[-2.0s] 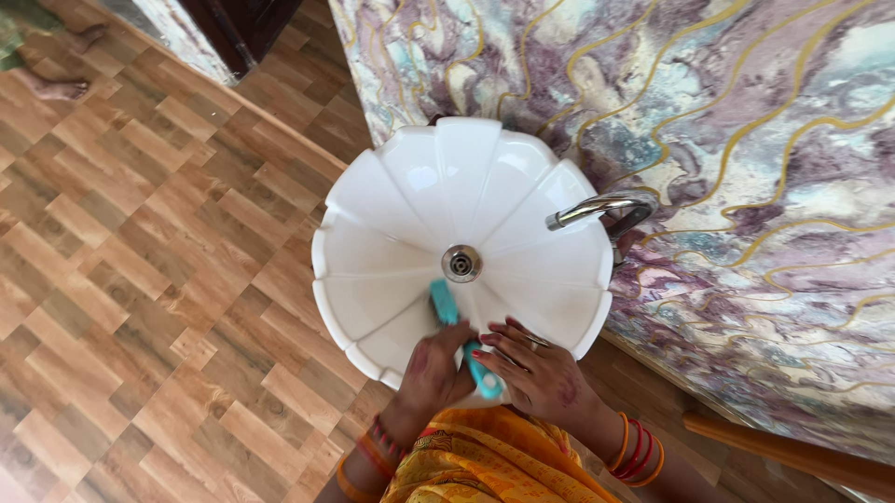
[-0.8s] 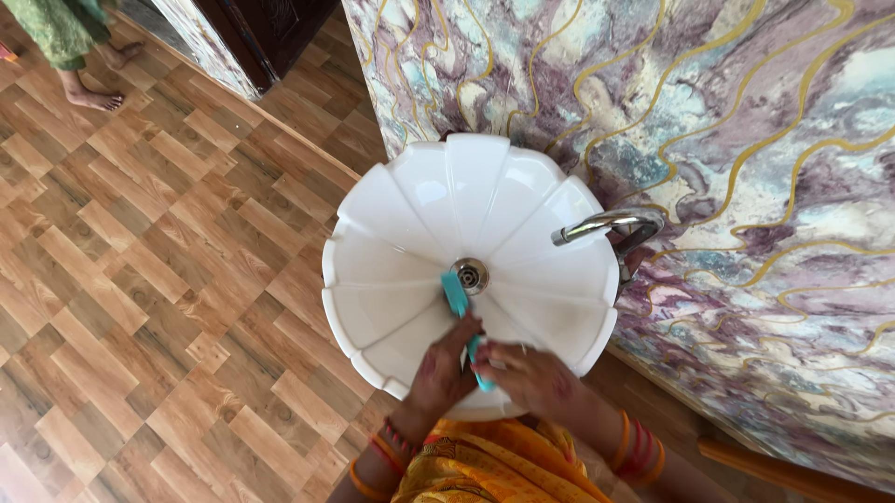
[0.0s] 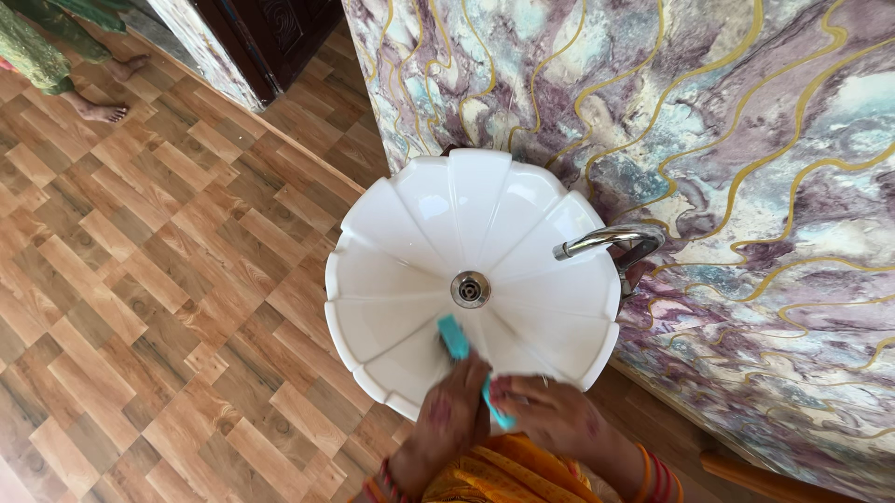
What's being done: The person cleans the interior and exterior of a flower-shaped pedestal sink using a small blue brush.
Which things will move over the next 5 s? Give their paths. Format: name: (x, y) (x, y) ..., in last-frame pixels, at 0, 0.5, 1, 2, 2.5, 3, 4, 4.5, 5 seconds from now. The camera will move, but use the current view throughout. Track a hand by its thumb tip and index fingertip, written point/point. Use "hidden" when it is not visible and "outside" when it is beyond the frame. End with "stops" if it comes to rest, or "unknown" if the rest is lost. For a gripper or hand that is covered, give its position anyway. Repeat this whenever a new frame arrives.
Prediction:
small turquoise scrub brush: (475, 372) (495, 366) (479, 366) (495, 366) (506, 370) (497, 399) (482, 397) (480, 400) (485, 383)
left hand: (479, 397)/(486, 366) (516, 413)/(502, 365) (495, 404)/(488, 359) (514, 381)/(492, 360) (520, 390)/(514, 365) (512, 416)/(502, 386) (500, 413)/(493, 393) (497, 417)/(491, 398) (500, 404)/(498, 378)
right hand: (505, 408)/(498, 400) (509, 418)/(506, 404) (533, 320)/(558, 359) (551, 306)/(557, 344) (548, 308)/(550, 337) (553, 306)/(521, 303) (566, 305)/(547, 331) (564, 312)/(531, 341) (562, 309)/(520, 333)

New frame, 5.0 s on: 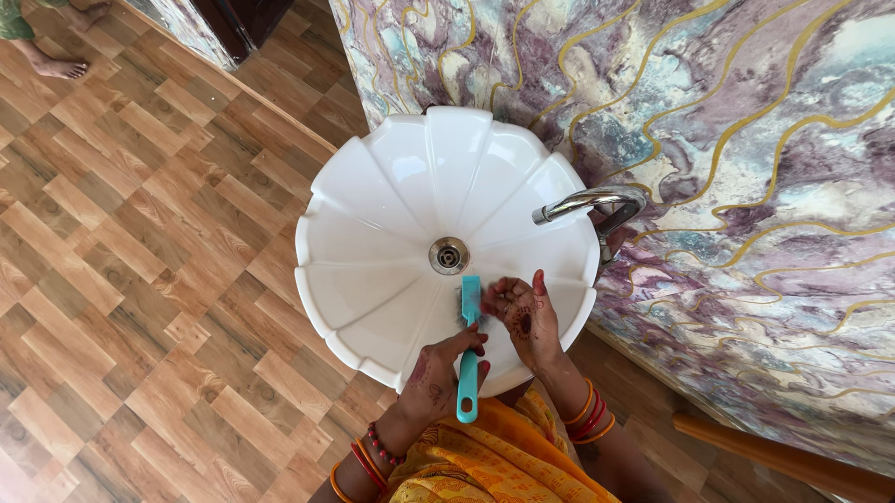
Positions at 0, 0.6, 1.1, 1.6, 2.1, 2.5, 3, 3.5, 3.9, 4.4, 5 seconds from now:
small turquoise scrub brush: (470, 347) (475, 349) (474, 341) (473, 351) (490, 339) (485, 338) (493, 336) (470, 280) (462, 258) (444, 276) (404, 287)
left hand: (485, 366)/(482, 341) (491, 367)/(488, 339) (488, 359)/(481, 330) (484, 366)/(492, 347) (502, 359)/(503, 330) (493, 361)/(494, 338) (495, 363)/(495, 349) (460, 306)/(476, 281) (443, 262)/(460, 243) (435, 294)/(444, 265) (412, 323)/(408, 295)
right hand: (547, 272)/(505, 296) (544, 267)/(513, 298) (535, 272)/(533, 298) (539, 267)/(543, 306) (554, 265)/(543, 294) (552, 269)/(552, 308) (554, 268)/(553, 306) (545, 269)/(550, 309) (546, 272)/(553, 309) (533, 274)/(536, 307) (517, 276)/(535, 315)

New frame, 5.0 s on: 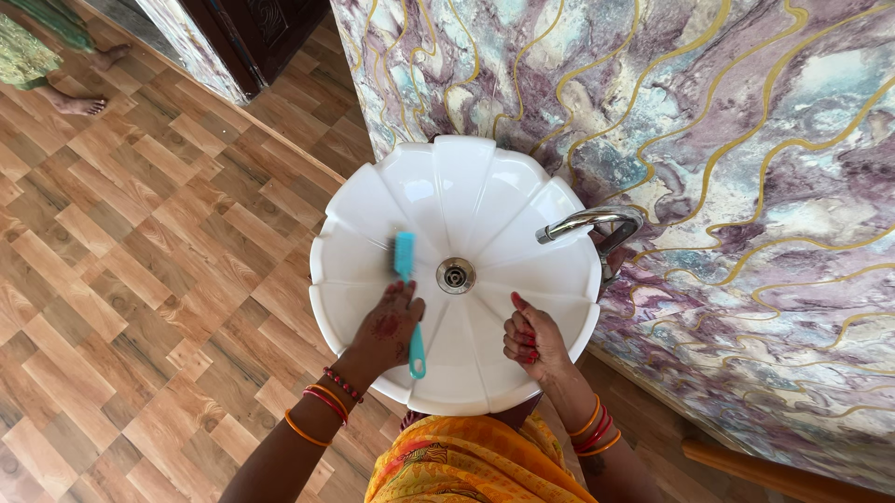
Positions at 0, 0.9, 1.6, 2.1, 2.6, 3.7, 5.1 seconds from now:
small turquoise scrub brush: (410, 303) (438, 345) (441, 341) (440, 338) (476, 368) (470, 362) (477, 365)
left hand: (417, 339)/(414, 311) (449, 366)/(450, 352) (444, 372)/(451, 349) (467, 371)/(463, 350) (485, 384)/(472, 373) (468, 373)/(472, 363) (449, 350)/(462, 347)
right hand: (518, 293)/(537, 331) (515, 300)/(509, 322) (529, 292)/(537, 330) (537, 288)/(542, 331) (534, 289)/(537, 329) (513, 293)/(516, 319) (524, 310)/(534, 332)

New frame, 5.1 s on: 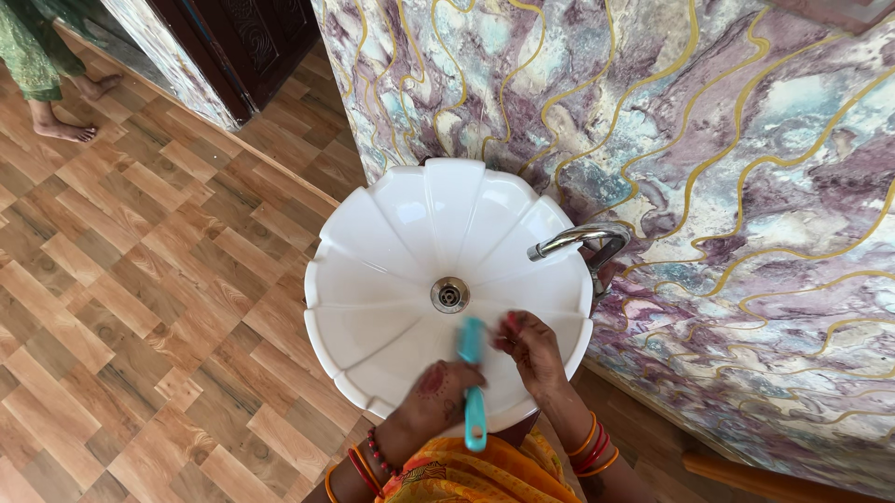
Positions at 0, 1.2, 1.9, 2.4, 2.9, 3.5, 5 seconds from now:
small turquoise scrub brush: (473, 381) (460, 378) (458, 366) (435, 346) (443, 363) (439, 347) (434, 352)
left hand: (445, 366)/(458, 363) (458, 392)/(463, 381) (476, 376)/(461, 367) (449, 364)/(446, 358) (463, 386)/(450, 362) (447, 359)/(450, 364) (445, 383)/(447, 364)
right hand: (518, 325)/(529, 346) (484, 361)/(479, 361) (498, 337)/(490, 300) (476, 342)/(471, 327) (480, 336)/(484, 328) (479, 335)/(492, 348) (478, 325)/(484, 330)

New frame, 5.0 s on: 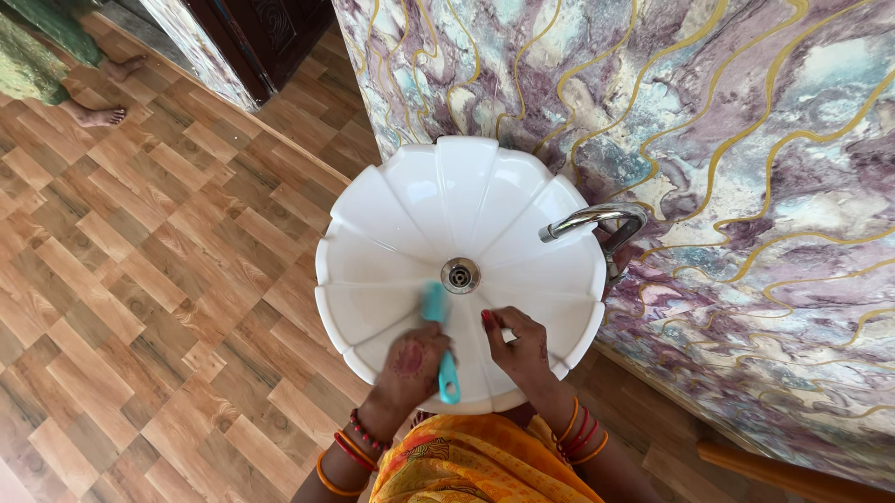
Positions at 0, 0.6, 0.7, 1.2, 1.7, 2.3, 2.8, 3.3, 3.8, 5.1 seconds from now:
small turquoise scrub brush: (441, 342) (464, 376) (439, 346) (430, 349) (464, 375) (443, 358) (466, 389) (434, 363) (392, 344) (404, 353)
left hand: (451, 373)/(453, 355) (464, 394)/(464, 377) (449, 375)/(448, 357) (448, 370)/(442, 350) (477, 387)/(468, 371) (459, 370)/(453, 360) (481, 393)/(474, 375) (442, 378)/(443, 368) (408, 363)/(408, 349) (412, 374)/(411, 361)
right hand: (485, 316)/(491, 320) (489, 322)/(482, 308) (502, 332)/(487, 327) (502, 327)/(501, 334) (490, 317)/(495, 323) (483, 322)/(478, 310) (487, 319)/(484, 308) (487, 318)/(485, 306) (494, 319)/(492, 308) (479, 329)/(477, 320)

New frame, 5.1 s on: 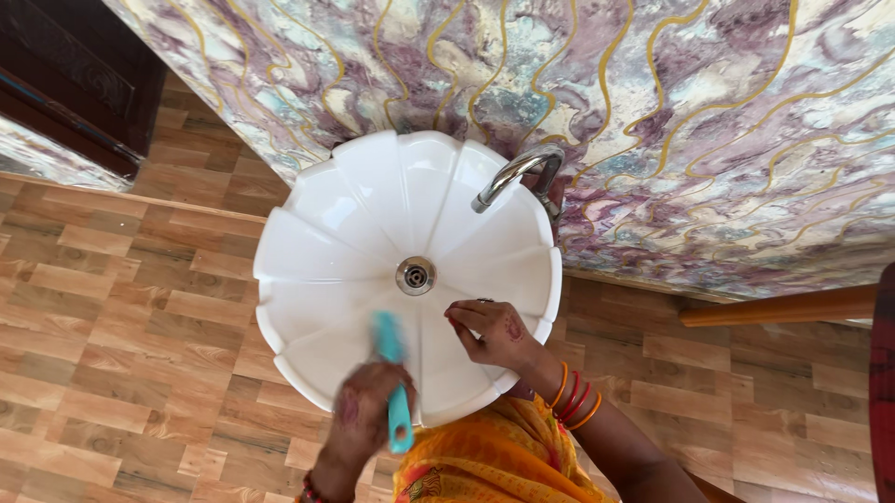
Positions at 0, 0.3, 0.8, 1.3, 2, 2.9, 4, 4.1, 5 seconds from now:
small turquoise scrub brush: (394, 379) (371, 357) (384, 358) (309, 356) (288, 296) (263, 313) (351, 223) (332, 246) (280, 246)
left hand: (411, 395)/(405, 383) (391, 375)/(388, 361) (383, 388)/(388, 373) (303, 377)/(313, 360) (279, 310)/(282, 302) (249, 331)/(258, 315) (339, 244)/(342, 239) (316, 259)/(322, 252) (272, 251)/(280, 248)
right hand: (456, 322)/(450, 315) (470, 323)/(472, 324) (483, 350)/(499, 382) (412, 336)/(421, 370) (377, 383)/(383, 376) (384, 396)/(393, 385) (332, 304)/(301, 326) (332, 301)/(303, 322) (317, 295)/(293, 319)

